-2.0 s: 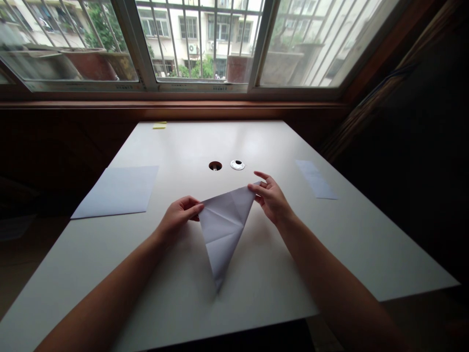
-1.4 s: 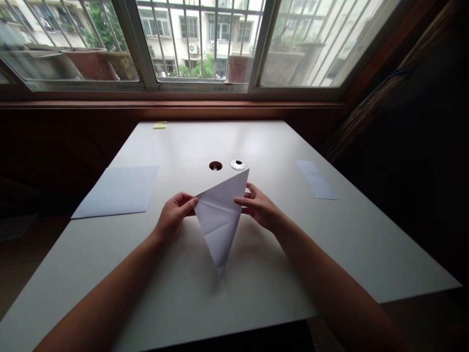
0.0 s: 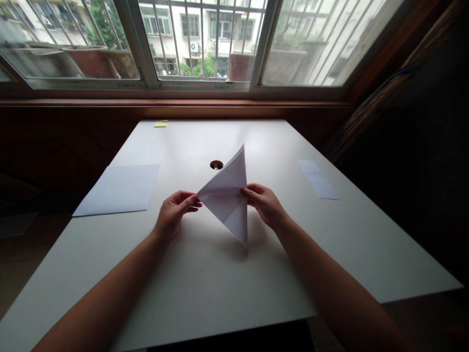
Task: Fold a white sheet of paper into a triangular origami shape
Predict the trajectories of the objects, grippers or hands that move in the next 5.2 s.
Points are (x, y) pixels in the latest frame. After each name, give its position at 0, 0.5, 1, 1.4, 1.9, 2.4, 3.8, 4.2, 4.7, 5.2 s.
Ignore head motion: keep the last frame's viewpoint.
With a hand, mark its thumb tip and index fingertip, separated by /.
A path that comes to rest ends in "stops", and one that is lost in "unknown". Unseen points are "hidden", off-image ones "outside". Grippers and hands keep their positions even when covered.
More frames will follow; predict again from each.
white folded paper triangle: (229, 197) (225, 209) (221, 205) (213, 197) (201, 186) (197, 185) (198, 185) (202, 188) (215, 170) (197, 183)
left hand: (197, 197)/(197, 197) (206, 205)/(206, 207) (209, 209)/(210, 208) (203, 202)/(204, 201) (193, 195)/(192, 193) (189, 192)/(186, 191) (191, 193)/(188, 192) (193, 195)/(193, 194) (173, 186)/(191, 194) (200, 198)/(199, 200)
right hand: (244, 190)/(242, 190) (237, 197)/(235, 198) (234, 199)/(232, 202) (234, 199)/(234, 203) (235, 203)/(235, 210) (242, 205)/(241, 207) (237, 211)/(228, 195) (240, 206)/(228, 199) (249, 187)/(244, 185) (234, 198)/(230, 198)

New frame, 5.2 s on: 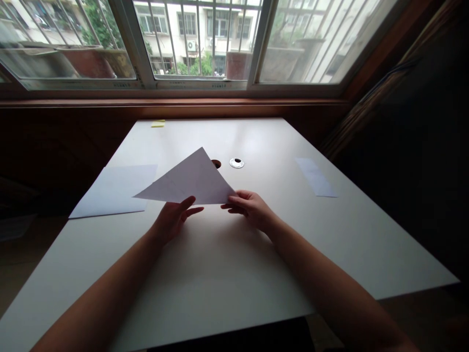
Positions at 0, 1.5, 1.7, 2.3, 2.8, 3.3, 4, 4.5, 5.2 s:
white folded paper triangle: (192, 183) (208, 210) (208, 210) (210, 211) (210, 212) (210, 212) (205, 215) (207, 218) (226, 216)
left hand: (196, 198)/(195, 200) (198, 201)/(201, 197) (197, 200)/(200, 198) (203, 209)/(202, 200) (204, 209)/(203, 200) (206, 211)/(204, 199) (192, 194)/(191, 188) (186, 193)/(176, 181) (196, 203)/(195, 196)
right hand: (230, 198)/(226, 197) (230, 198)/(231, 204) (230, 198)/(227, 195) (232, 196)/(228, 199) (232, 196)/(229, 200) (231, 195)/(228, 201) (226, 202)/(228, 208) (227, 202)/(230, 208) (236, 194)/(236, 196)

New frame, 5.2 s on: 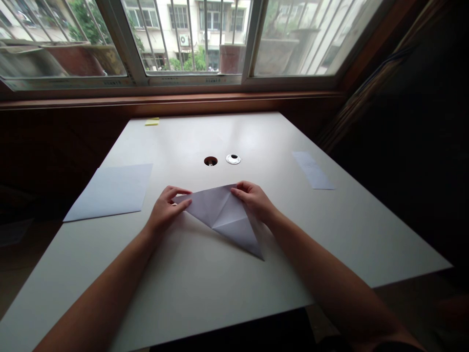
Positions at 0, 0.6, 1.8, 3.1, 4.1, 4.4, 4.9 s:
white folded paper triangle: (224, 212) (223, 226) (222, 221) (206, 214) (204, 218) stops
left hand: (192, 200)/(191, 194) (205, 215)/(209, 203) (202, 214)/(207, 200) (205, 232)/(207, 227) (168, 272)/(169, 244) (151, 267)/(152, 241) (186, 239)/(198, 227)
right hand: (233, 190)/(233, 192) (226, 198)/(225, 201) (231, 192)/(227, 191) (210, 221)/(200, 208) stops

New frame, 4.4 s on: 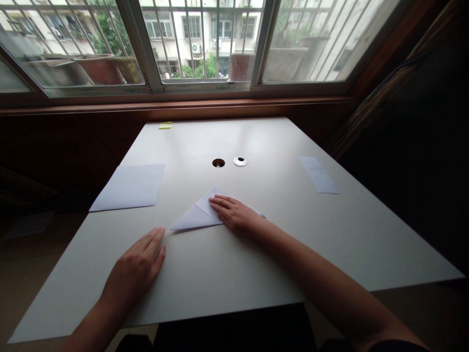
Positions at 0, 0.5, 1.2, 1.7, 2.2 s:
white folded paper triangle: (213, 212) (213, 212) (229, 175) (234, 180) (226, 194)
left hand: (167, 249)/(168, 228) (196, 228)/(207, 219) (180, 186)/(161, 160) (214, 188)/(213, 186) (204, 188)/(203, 182)
right hand: (219, 216)/(209, 204) (218, 218)/(211, 205) (244, 185)/(238, 189) (242, 183)/(237, 184) (230, 197)/(228, 199)

